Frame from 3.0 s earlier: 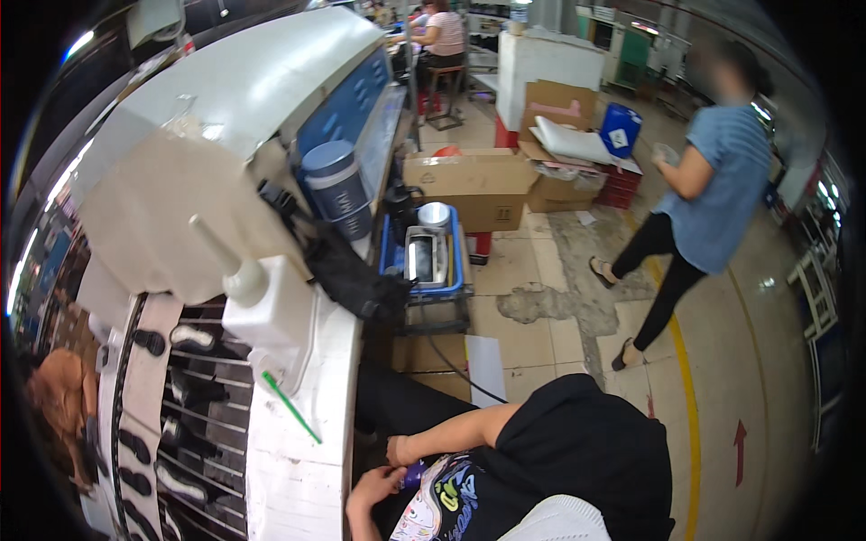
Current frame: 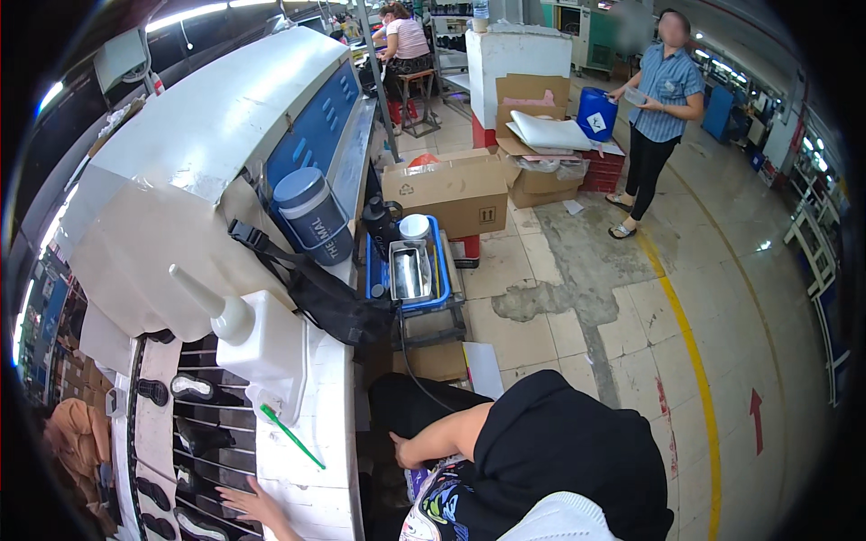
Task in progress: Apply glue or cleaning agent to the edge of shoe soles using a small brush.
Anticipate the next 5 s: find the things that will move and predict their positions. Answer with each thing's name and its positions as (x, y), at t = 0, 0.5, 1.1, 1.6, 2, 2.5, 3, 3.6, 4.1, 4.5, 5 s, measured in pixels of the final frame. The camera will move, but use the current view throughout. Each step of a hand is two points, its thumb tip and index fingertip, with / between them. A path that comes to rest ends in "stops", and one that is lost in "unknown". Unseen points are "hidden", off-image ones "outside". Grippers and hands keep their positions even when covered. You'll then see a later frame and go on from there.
left hand: (240, 476)/(212, 487) (270, 492)/(256, 496) (259, 496)/(252, 499) (255, 508)/(240, 500) (259, 500)/(254, 502) (220, 505)/(208, 506) (202, 479)/(187, 475) (188, 457)/(174, 449) (188, 490)/(189, 493) (254, 476)/(254, 477) (257, 480)/(262, 486)

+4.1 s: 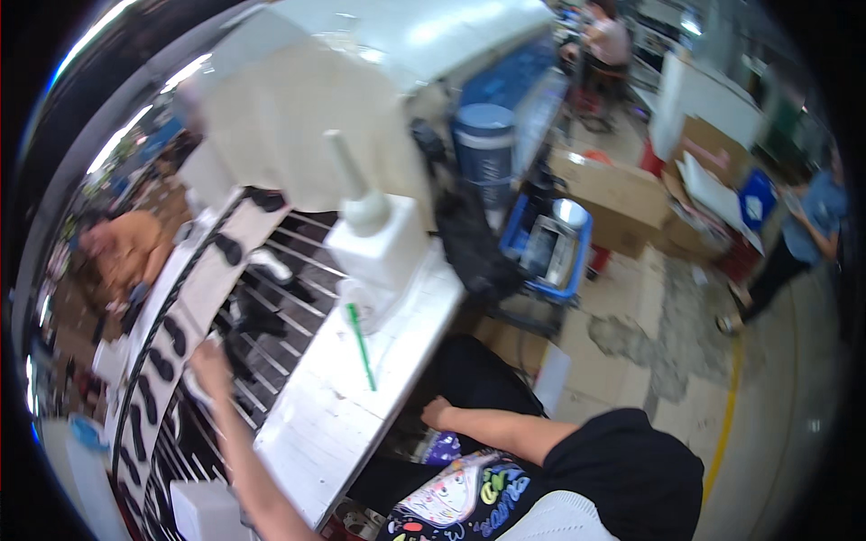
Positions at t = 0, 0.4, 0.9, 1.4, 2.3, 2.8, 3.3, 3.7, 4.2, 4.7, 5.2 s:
green toothbrush: (361, 346) (361, 346) (361, 346) (361, 346) (361, 346) (361, 346) (361, 346) (361, 346) (369, 333) (368, 302) (380, 298)
black ankle boot: (234, 354) (234, 354) (234, 354) (234, 354) (234, 354) (227, 354) (228, 353) (301, 439) (322, 466) (354, 459) (371, 451)
left hand: (213, 347)/(212, 350) (289, 364)/(287, 366) (289, 370)/(290, 377) (288, 364)/(291, 373) (243, 393)/(255, 356) (240, 389)/(259, 344) (246, 382)/(259, 356) (293, 456)/(262, 418) (344, 440)/(296, 437) (366, 439)/(327, 428) (385, 438)/(328, 433)
right hand: (433, 424)/(433, 423) (441, 422)/(444, 419) (438, 419)/(440, 415) (441, 410)/(442, 405) (234, 360)/(239, 365) (215, 357)/(224, 343) (215, 324)/(221, 330) (356, 315)/(348, 321) (365, 332)/(366, 330) (381, 298)/(386, 291) (384, 292)/(388, 295)

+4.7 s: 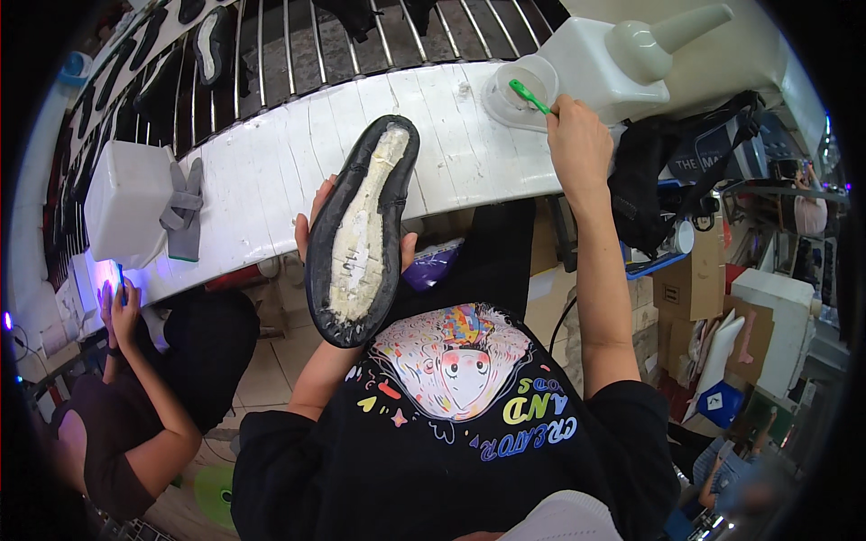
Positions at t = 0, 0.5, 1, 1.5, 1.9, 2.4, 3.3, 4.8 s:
green toothbrush: (539, 104) (549, 113) (465, 172) (448, 186) (448, 200) (456, 186) (446, 258) (507, 166)
black ankle boot: (361, 230) (382, 235) (394, 241) (405, 240) (414, 240) (415, 238) (401, 243) (410, 184)
left hand: (408, 229)/(378, 181) (422, 241)/(375, 188) (443, 241)/(345, 215) (454, 241)/(371, 221) (455, 245)/(377, 227) (457, 244)/(384, 221) (439, 242)/(380, 214) (418, 254)/(439, 168)
right hand: (551, 114)/(560, 115) (557, 114)/(551, 117) (487, 179)/(475, 169) (473, 201)/(476, 193) (473, 209)/(474, 202) (482, 188)/(485, 186) (466, 260)/(463, 245) (517, 186)/(515, 170)

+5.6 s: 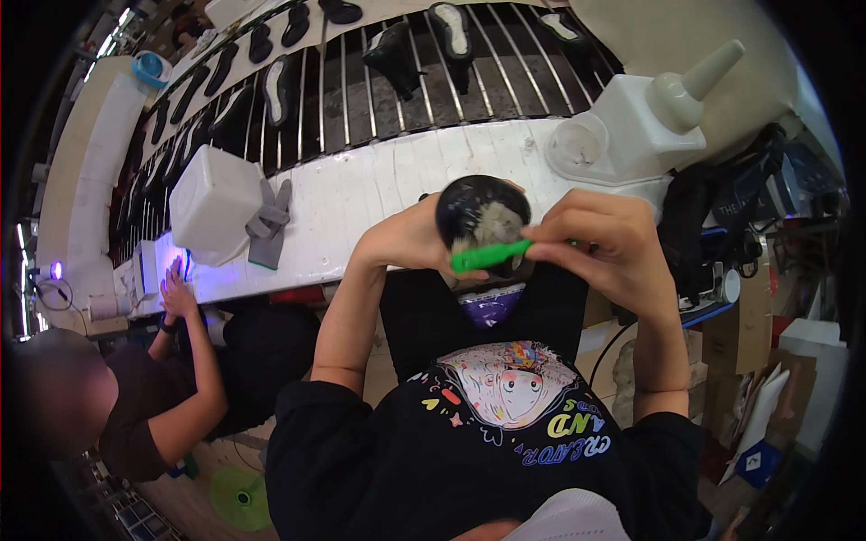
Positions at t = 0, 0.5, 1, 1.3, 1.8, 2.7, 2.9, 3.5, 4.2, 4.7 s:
green toothbrush: (511, 250) (587, 157) (595, 171) (581, 147) (544, 214) (533, 119) (543, 168) (545, 284) (548, 281) (544, 270)
black ankle boot: (483, 223) (458, 186) (420, 210) (438, 208) (479, 221) (497, 233) (490, 242) (477, 231) (481, 249) (497, 300)
left hand: (478, 289)/(503, 210) (464, 229)/(453, 193) (385, 192)/(444, 189) (390, 178)/(445, 172) (431, 181)/(473, 179) (490, 233)/(480, 187) (479, 226)/(488, 195) (455, 204)/(472, 189) (469, 195)/(495, 209) (505, 248)/(532, 273)
right hand: (541, 254)/(542, 236) (597, 169)/(601, 169) (595, 169)/(591, 174) (589, 151)/(577, 152) (561, 224)/(559, 211) (557, 128)/(559, 124) (564, 174)/(563, 163) (564, 277)/(563, 262) (567, 281)/(568, 266) (559, 277)/(556, 259)

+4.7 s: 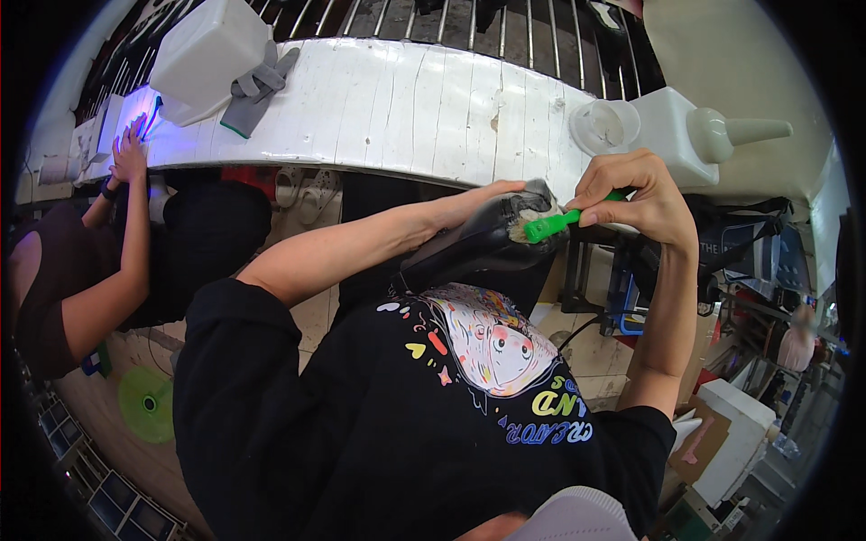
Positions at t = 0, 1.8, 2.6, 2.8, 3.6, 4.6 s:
green toothbrush: (568, 218) (601, 99) (540, 135) (541, 134) (552, 141) (534, 126)
black ankle boot: (487, 237) (472, 143) (414, 100) (367, 62) outside outside
left hand: (517, 187)/(530, 223) (481, 93)/(492, 122) (414, 157)/(382, 70) (364, 75)/(356, 41) outside outside
right hand: (580, 230)/(584, 212) (598, 112)/(581, 104) (546, 147)/(547, 136) (548, 148)/(550, 137) (555, 153)/(559, 141) (535, 144)/(541, 135)

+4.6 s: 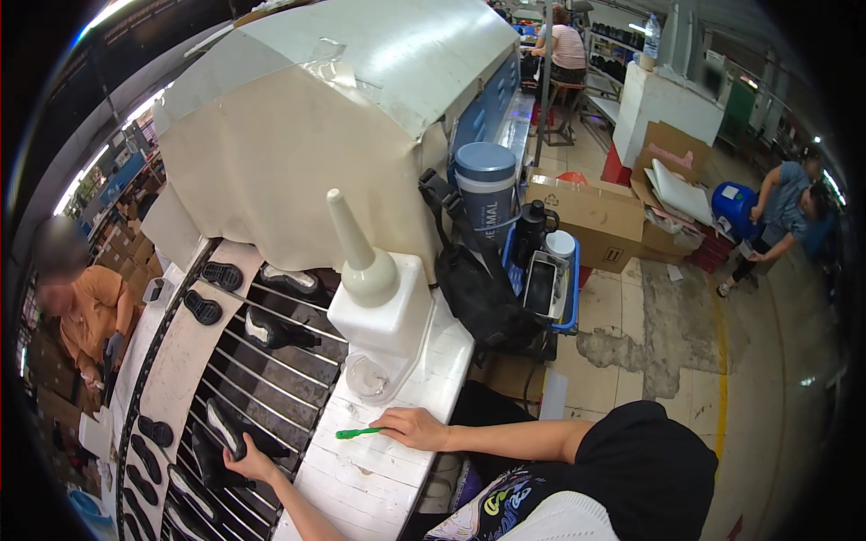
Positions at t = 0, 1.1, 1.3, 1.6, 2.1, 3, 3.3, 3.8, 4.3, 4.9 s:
green toothbrush: (368, 431) (368, 423) (369, 413) (400, 365) (380, 373) (382, 388) (426, 499) (393, 463) (364, 426) (418, 489)
black ankle boot: (230, 431) (312, 496) (343, 493) (347, 493) (350, 484) (403, 505) (409, 497) (418, 493) (416, 488) (410, 494)
left hand: (243, 435)/(225, 449) (341, 513)/(313, 509) (392, 499)/(379, 493) (320, 505)/(313, 494) (326, 469)/(323, 477) (417, 487)/(370, 502) (427, 484)/(371, 506) (430, 479)/(382, 511) (427, 478)/(383, 506) (417, 489)/(374, 504)
right hand: (384, 434)/(376, 426) (382, 426)/(376, 416) (385, 415)/(381, 408) (419, 368)/(418, 362) (397, 369)/(396, 367) (389, 390)/(382, 389) (432, 494)/(421, 490) (410, 460)/(409, 456) (377, 424)/(382, 417) (429, 484)/(422, 480)

